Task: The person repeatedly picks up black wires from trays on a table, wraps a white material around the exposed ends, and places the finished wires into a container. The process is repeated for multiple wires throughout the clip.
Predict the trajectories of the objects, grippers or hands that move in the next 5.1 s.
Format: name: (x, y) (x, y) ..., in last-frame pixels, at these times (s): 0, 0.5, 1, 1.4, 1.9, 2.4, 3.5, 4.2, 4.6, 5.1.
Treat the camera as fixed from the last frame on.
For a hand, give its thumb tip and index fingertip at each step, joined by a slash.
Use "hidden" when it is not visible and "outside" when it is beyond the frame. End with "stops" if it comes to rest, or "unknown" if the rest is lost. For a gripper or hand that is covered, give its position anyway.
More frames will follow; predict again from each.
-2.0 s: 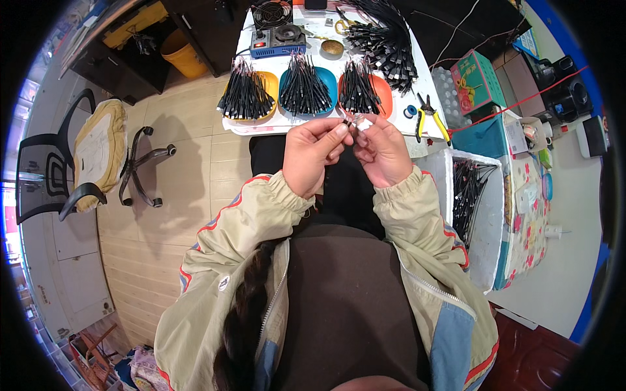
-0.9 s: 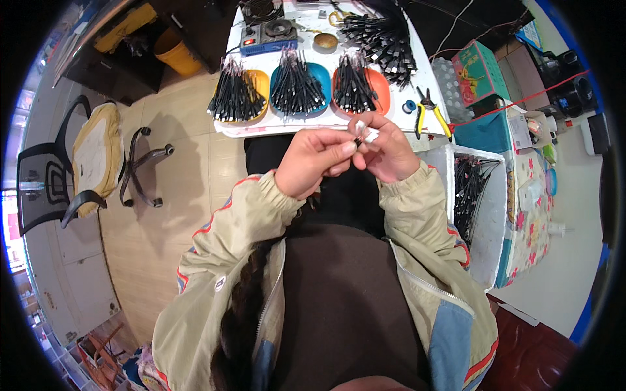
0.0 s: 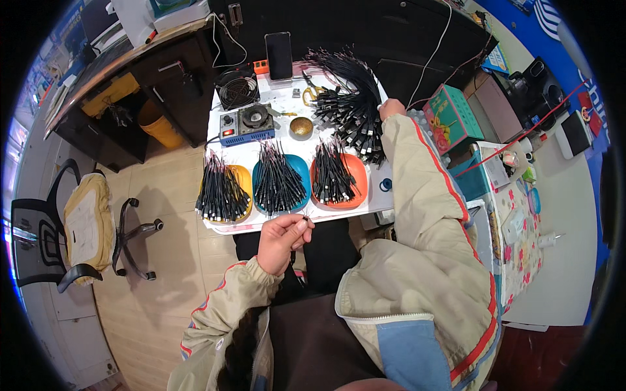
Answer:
bunch of short black cables: (304, 222) (297, 223) (268, 247) (295, 267) (308, 237) (316, 240) (325, 253) (322, 251) (319, 272) (324, 268)
long black USB cable: (378, 106) (369, 161) (282, 170) (311, 240) (315, 235) hidden hidden hidden hidden hidden
left hand: (304, 222)/(311, 225) (295, 202)/(308, 202) (266, 238)/(277, 238) (292, 259)/(303, 262) (304, 242)/(315, 239) (314, 245)/(324, 242) (322, 260)/(331, 254) (323, 259)/(326, 265) (313, 275)/(318, 280) (316, 276)/(318, 267)
right hand: (380, 106)/(384, 106) (353, 165)/(360, 162) (305, 250)/(303, 252) (330, 228)/(324, 214) (326, 237)/(326, 225) (329, 237)/(328, 230) (327, 245)/(326, 238) (321, 242)/(328, 246) (339, 269)/(332, 254) (336, 271)/(335, 265)

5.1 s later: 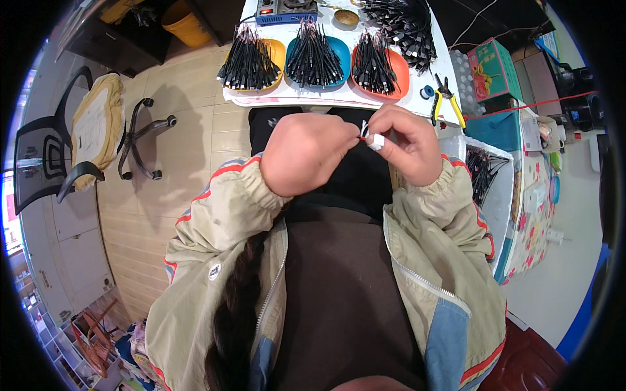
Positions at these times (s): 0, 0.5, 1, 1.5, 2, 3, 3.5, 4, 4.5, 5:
bunch of short black cables: (361, 136) (363, 136) (361, 140) (356, 154) (355, 156) (351, 152) (353, 152) (354, 158) (357, 89) (276, 102)
left hand: (350, 143)/(355, 133) (352, 145)/(354, 136) (351, 148)/(352, 145) (347, 157)/(350, 155) (346, 153)/(355, 156) (339, 151)/(345, 147) (344, 150)/(348, 143) (344, 155)/(356, 157) (345, 91)/(352, 81) (342, 19)/(341, 18)
right hand: (374, 144)/(373, 136) (381, 143)/(379, 133) (379, 151)/(381, 135) (373, 157)/(372, 138) (370, 161)/(370, 152) (360, 149)/(353, 149) (359, 150)/(354, 156) (363, 160)/(366, 149) (367, 127)/(362, 121) (346, 148)/(346, 140)

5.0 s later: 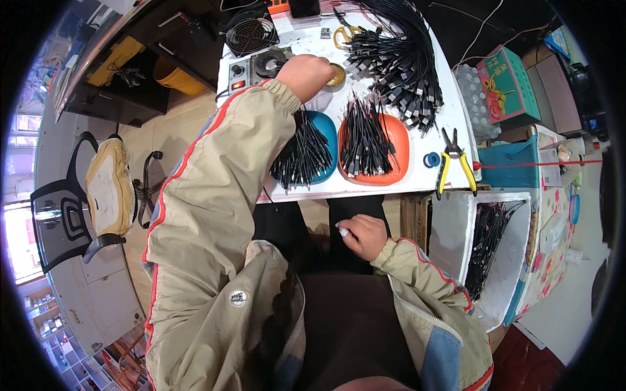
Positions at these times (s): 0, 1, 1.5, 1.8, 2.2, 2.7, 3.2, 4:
bunch of short black cables: (267, 194) (264, 193) (261, 197) (259, 197) (246, 199) (301, 254) hidden (500, 195)
left hand: (325, 77)/(325, 75) (295, 64)/(293, 59) (262, 65)/(261, 62) (262, 63)/(262, 62) (263, 63)/(263, 58) (299, 255)/(302, 236) outside (391, 343)/(416, 325)
right hand: (344, 232)/(343, 225) (346, 229)/(344, 223) (346, 227)/(344, 222) (347, 228)/(344, 223) (346, 227)/(344, 221) (282, 268)/(277, 238) (568, 311)/(565, 299) (508, 193)/(508, 197)

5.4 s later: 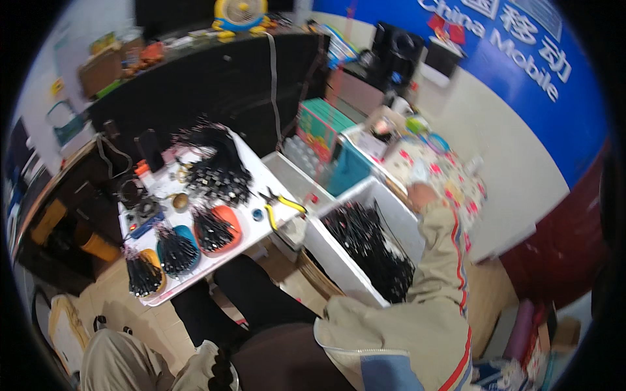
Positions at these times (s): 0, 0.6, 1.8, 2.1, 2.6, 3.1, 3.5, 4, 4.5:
short black cable: hidden hidden hidden hidden (129, 273) (135, 268) (136, 268) (168, 276) (176, 279)
left hand: (211, 288)/(214, 277) (205, 313)/(206, 305) unknown
right hand: (405, 188)/(410, 194) (421, 68)/(335, 25) unknown

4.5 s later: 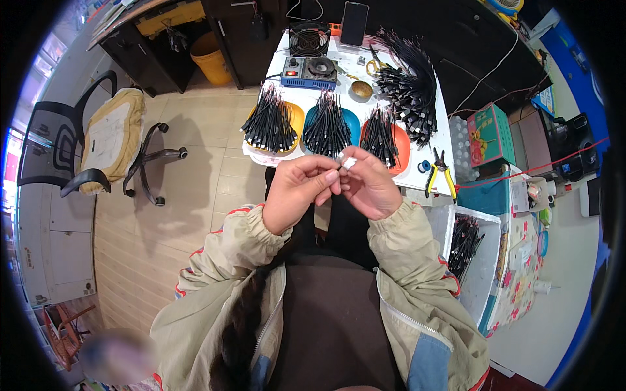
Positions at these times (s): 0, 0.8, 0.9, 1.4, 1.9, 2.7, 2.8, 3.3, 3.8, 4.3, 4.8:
short black cable: (338, 170) (300, 159) (303, 159) (312, 157) (331, 179) (352, 171) (353, 171) (355, 173) (358, 183) (334, 197) (332, 196)
short black cable: hidden (342, 126) (346, 114) (359, 114) (339, 174) (356, 169) (357, 169) (358, 172) hidden hidden hidden
left hand: (333, 174)/(340, 169) (303, 155)/(307, 151) (304, 153)/(308, 149) (316, 138)/(320, 133) (336, 159)/(342, 156) (349, 171)/(356, 171) (349, 172)/(357, 172) (350, 173)/(359, 175) (352, 184)/(362, 184) (349, 175)/(352, 178) (345, 169)/(348, 172)
right hand: (349, 160)/(343, 159) (341, 125)/(345, 128) (347, 121)/(349, 122) (359, 121)/(359, 119) (348, 173)/(347, 166) (363, 171)/(363, 162) (365, 169)/(363, 161) (365, 172)/(364, 163) (369, 177)/(365, 172) (385, 145)/(386, 143) (394, 134)/(397, 136)

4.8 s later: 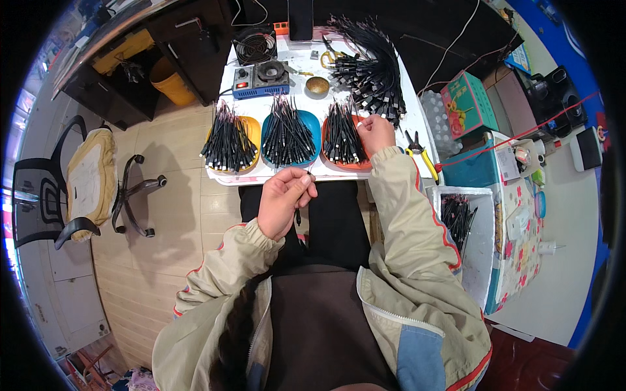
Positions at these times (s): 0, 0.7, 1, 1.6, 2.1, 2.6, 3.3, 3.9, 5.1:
short black cable: (298, 207) (317, 185) (328, 176) (330, 178) (333, 176) (336, 177) (315, 170) (313, 159) (307, 198)
short black cable: (357, 125) (324, 182) (333, 175) (334, 175) hidden hidden hidden hidden hidden
long black USB cable: hidden hidden hidden hidden hidden hidden (393, 78) (306, 100) (315, 196)
left hand: (307, 177)/(312, 179) (315, 166)/(323, 164) (324, 179)/(331, 175) (323, 181)/(331, 180) (327, 177)/(337, 179) (329, 181)/(336, 175) (313, 174)/(320, 175) (307, 117)/(319, 123) (300, 201)/(314, 200)
right hand: (360, 125)/(364, 126) (329, 188)/(331, 183) (338, 174)/(338, 167) (341, 177)/(336, 170) (346, 172)/(337, 165) (346, 170)/(338, 164) (390, 78)/(396, 84) (324, 240)/(330, 238) (328, 196)/(325, 187)

